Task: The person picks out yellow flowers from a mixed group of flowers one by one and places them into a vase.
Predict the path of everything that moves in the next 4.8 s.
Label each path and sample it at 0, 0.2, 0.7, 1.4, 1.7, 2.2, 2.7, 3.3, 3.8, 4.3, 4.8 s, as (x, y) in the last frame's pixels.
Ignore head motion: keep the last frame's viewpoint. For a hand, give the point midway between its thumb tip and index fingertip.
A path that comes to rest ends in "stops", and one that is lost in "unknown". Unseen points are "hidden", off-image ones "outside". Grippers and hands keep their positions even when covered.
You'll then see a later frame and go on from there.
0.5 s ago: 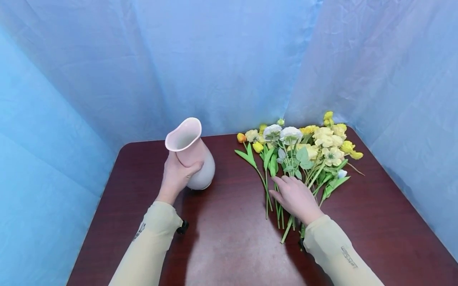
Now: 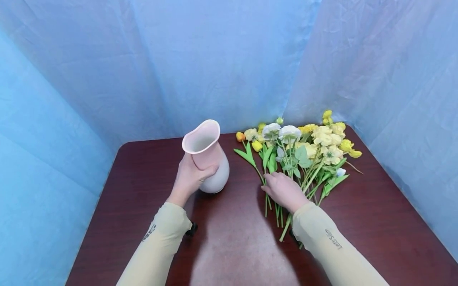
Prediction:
orange-yellow tulip: (255, 166) (255, 166) (255, 166) (255, 166) (255, 166) (255, 166) (255, 166) (254, 168) (254, 169) (257, 163) (265, 153)
left hand: (211, 153) (215, 154) (217, 156) (198, 173) (197, 188) (199, 207) (199, 215) unknown
right hand: (264, 181) (264, 181) (268, 182) (265, 173) (261, 170) (258, 175) (259, 176) (262, 181) (263, 183) (262, 178) (264, 168)

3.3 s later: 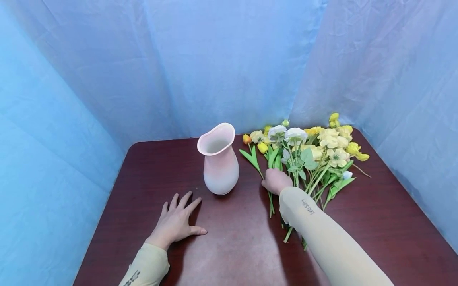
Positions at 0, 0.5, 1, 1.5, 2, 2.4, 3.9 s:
orange-yellow tulip: (259, 169) (259, 170) (263, 163) (270, 154) (279, 129) (285, 105) (263, 55)
right hand: (267, 182) (268, 184) (267, 179) (269, 168) (275, 152) (271, 133) (243, 88)

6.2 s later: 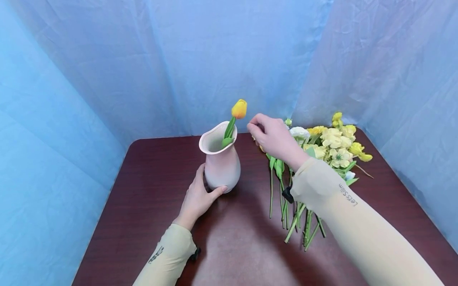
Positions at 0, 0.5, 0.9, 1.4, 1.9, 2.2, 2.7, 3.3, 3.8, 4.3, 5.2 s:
cream tulip: (272, 166) (272, 166) (272, 166) (272, 166) (272, 166) (272, 166) (272, 166) (271, 167) (272, 167) (273, 170) (274, 149)
right hand: (250, 129) (274, 127) (295, 125) (298, 140) (282, 154) (276, 163) (272, 177) (274, 180) (273, 179) (272, 182) (272, 161)

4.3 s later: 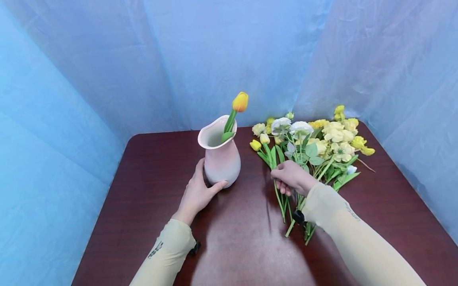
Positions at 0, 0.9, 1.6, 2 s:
cream tulip: (273, 165) (276, 144) (304, 99) (312, 76)
right hand: (273, 177) (273, 157) (285, 120) (283, 100)

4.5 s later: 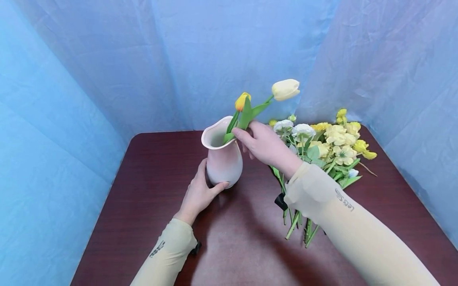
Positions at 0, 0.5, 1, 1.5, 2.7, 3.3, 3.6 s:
cream tulip: (250, 116) (245, 116) (242, 122) (231, 131) stops
bright yellow tulip: (276, 172) (276, 172) (276, 172) (276, 172) (272, 169) (281, 144) (300, 119)
right hand: (238, 134) (235, 130) (238, 133) (239, 134) (279, 178) (279, 150) (295, 126)

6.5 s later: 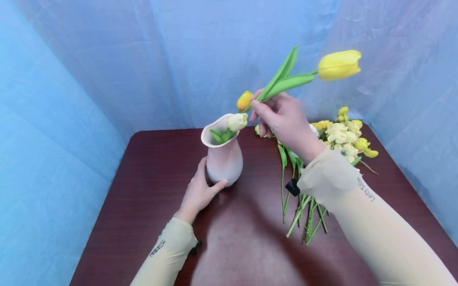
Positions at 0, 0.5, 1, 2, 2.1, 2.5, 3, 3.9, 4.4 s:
bright yellow tulip: (276, 87) (257, 113) (254, 116) (244, 115) stops
cream tulip: (284, 164) (284, 164) (284, 164) (284, 164) (284, 164) (284, 164) (283, 164) (279, 155) (295, 127)
right hand: (252, 104) (241, 129) (246, 126) (278, 145) (282, 152) (284, 171) (285, 175) (278, 158) (289, 137)

